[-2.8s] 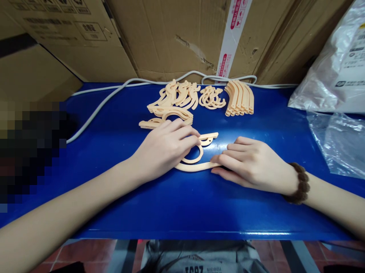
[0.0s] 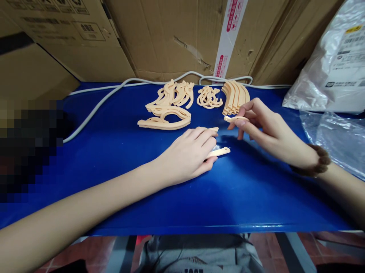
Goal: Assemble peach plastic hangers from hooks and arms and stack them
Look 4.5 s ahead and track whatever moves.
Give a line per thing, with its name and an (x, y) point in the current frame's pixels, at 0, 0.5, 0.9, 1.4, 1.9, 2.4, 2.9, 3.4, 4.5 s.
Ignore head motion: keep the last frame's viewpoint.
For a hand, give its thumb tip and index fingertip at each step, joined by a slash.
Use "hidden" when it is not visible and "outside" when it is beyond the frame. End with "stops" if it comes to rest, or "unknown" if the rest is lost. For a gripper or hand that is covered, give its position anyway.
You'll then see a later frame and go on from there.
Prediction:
peach folding plastic hanger: (201, 147) (202, 145) (201, 142) (201, 142) (200, 142) (200, 143) (210, 156) (208, 157) (205, 159)
peach hanger end piece: (238, 120) (237, 133) (236, 142) (235, 143) (235, 145) (234, 148) (246, 164) (246, 155) (212, 165)
left hand: (214, 155)/(211, 152) (214, 156)/(209, 156) (213, 152)/(206, 154) (213, 151)/(210, 154) (213, 151)/(210, 152) (213, 153)/(210, 154) (212, 157)/(213, 161) (207, 151)/(219, 135) (208, 148)/(212, 136)
right hand: (235, 123)/(235, 121) (234, 135)/(230, 140) (231, 143)/(240, 153) (228, 150)/(224, 147) (229, 149)/(228, 142) (227, 151)/(231, 146) (232, 177)/(235, 159) (228, 186)/(227, 164) (219, 197)/(216, 177)

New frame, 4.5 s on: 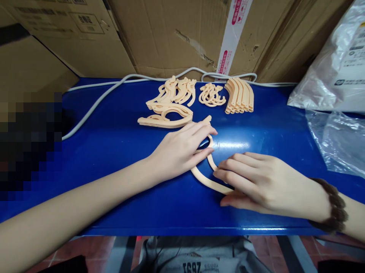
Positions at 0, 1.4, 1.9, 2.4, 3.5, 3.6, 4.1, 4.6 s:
peach folding plastic hanger: (208, 159) (208, 153) (209, 153) (219, 149) (219, 145) (219, 145) (207, 124) (167, 107)
peach hanger end piece: (214, 165) (210, 160) (210, 159) hidden hidden hidden hidden hidden
left hand: (211, 147)/(215, 136) (199, 140)/(215, 140) (206, 140)/(214, 136) (205, 154)/(221, 132) (224, 169)/(235, 114) (224, 169)/(235, 113) (212, 141)/(213, 87) (167, 119)/(167, 70)
right hand: (222, 199)/(219, 178) (234, 157)/(227, 158) (232, 154)/(230, 151) (228, 180)/(217, 135) (238, 139)/(239, 147) (238, 138)/(238, 147) (257, 111)/(239, 134) (229, 152)/(221, 141)

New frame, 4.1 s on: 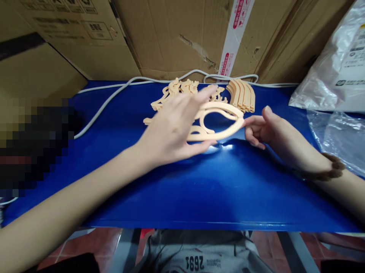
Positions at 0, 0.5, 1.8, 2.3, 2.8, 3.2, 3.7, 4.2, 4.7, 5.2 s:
peach folding plastic hanger: (208, 124) (171, 108) (171, 112) stops
left hand: (213, 140)/(215, 89) (171, 119)/(171, 73) (172, 124)/(176, 85) (173, 126)/(174, 85) (173, 126)/(174, 86) (173, 127)/(174, 87) (173, 127)/(174, 87) (173, 126)/(173, 87) (172, 125)/(172, 87) (188, 128)/(189, 90)
right hand: (257, 112)/(239, 134) (230, 151)/(222, 140) (229, 150)/(219, 137) stops

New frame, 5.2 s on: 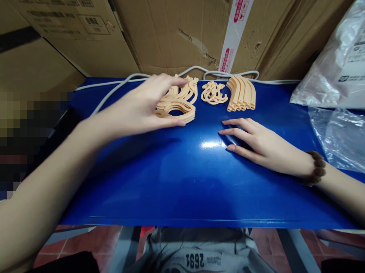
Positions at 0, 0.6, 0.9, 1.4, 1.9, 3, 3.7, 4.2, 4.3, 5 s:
peach curved hanger arm: hidden hidden hidden (252, 96) (256, 101) (216, 154) (203, 152) (197, 150) stops
peach curved hanger arm: hidden hidden hidden (253, 100) (254, 105) (254, 101) (239, 146) (211, 156) (211, 158) (236, 153)
left hand: (187, 125)/(189, 86) (211, 155)/(215, 133) (211, 155)/(215, 134) (212, 156)/(216, 135) (212, 155)/(216, 134) (219, 176)/(228, 148) (215, 161)/(212, 150) (208, 149)/(208, 141) (208, 148)/(209, 140) (204, 149)/(200, 146)
right hand: (229, 148)/(219, 134) (229, 148)/(223, 127) (231, 144)/(225, 120) (248, 114)/(258, 79) (253, 114)/(256, 90) (254, 115)/(255, 106) (225, 172)/(235, 166) (230, 183)/(218, 177) (231, 181)/(216, 176) (230, 150)/(229, 146)

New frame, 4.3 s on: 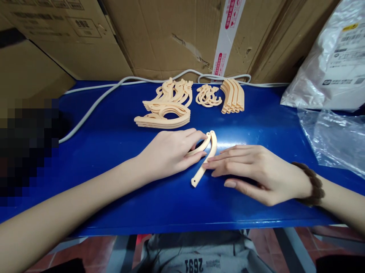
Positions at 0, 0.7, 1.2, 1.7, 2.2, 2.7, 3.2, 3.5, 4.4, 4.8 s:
peach curved hanger arm: (192, 153) (191, 153) (190, 152) (191, 149) (191, 149) (191, 149) (188, 148) stops
peach curved hanger arm: (207, 160) (231, 155) (240, 138) stops
peach plastic hanger hook: hidden hidden hidden hidden (202, 90) (206, 80) (228, 122) (227, 122) (226, 119) (224, 123)
left hand: (203, 150)/(204, 142) (200, 151)/(196, 149) (199, 150)/(194, 148) (199, 148)/(193, 147) (202, 148)/(195, 145) (205, 150)/(195, 144) (206, 144)/(203, 143) (201, 145)/(198, 143) (205, 144)/(201, 146) (208, 150)/(206, 148)
right hand: (227, 183)/(212, 179) (225, 152)/(225, 148) (230, 138)/(227, 136) (210, 84)/(212, 84) (200, 82)/(203, 82) (209, 71)/(209, 68) (213, 129)/(217, 135) (213, 128)/(217, 132) (218, 129)/(214, 108) (218, 133)/(209, 113)

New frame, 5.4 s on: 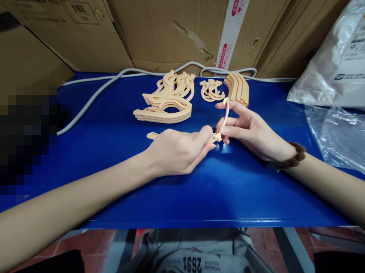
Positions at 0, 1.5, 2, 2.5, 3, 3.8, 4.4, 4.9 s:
peach curved hanger arm: (182, 141) (180, 138) (180, 139) (180, 140) (182, 148) stops
peach curved hanger arm: (244, 135) (244, 135) (244, 135) (244, 135) (244, 135) (240, 133) (234, 142) (234, 143)
peach plastic hanger hook: (226, 117) (231, 116) (231, 117) (227, 121) (215, 107) (208, 114) stops
left hand: (210, 143)/(204, 140) (209, 140)/(199, 138) (209, 142)/(199, 141) (208, 144)/(198, 142) (213, 139)/(210, 136) (209, 132)/(212, 136) (206, 126)/(210, 134) (208, 127)/(214, 130)
right hand: (220, 131)/(215, 107) (217, 128)/(223, 107) (218, 130)/(220, 105) (213, 134)/(215, 110) (223, 121)/(225, 105) (232, 128)/(233, 130) (223, 142)/(227, 142) (224, 144)/(226, 143)

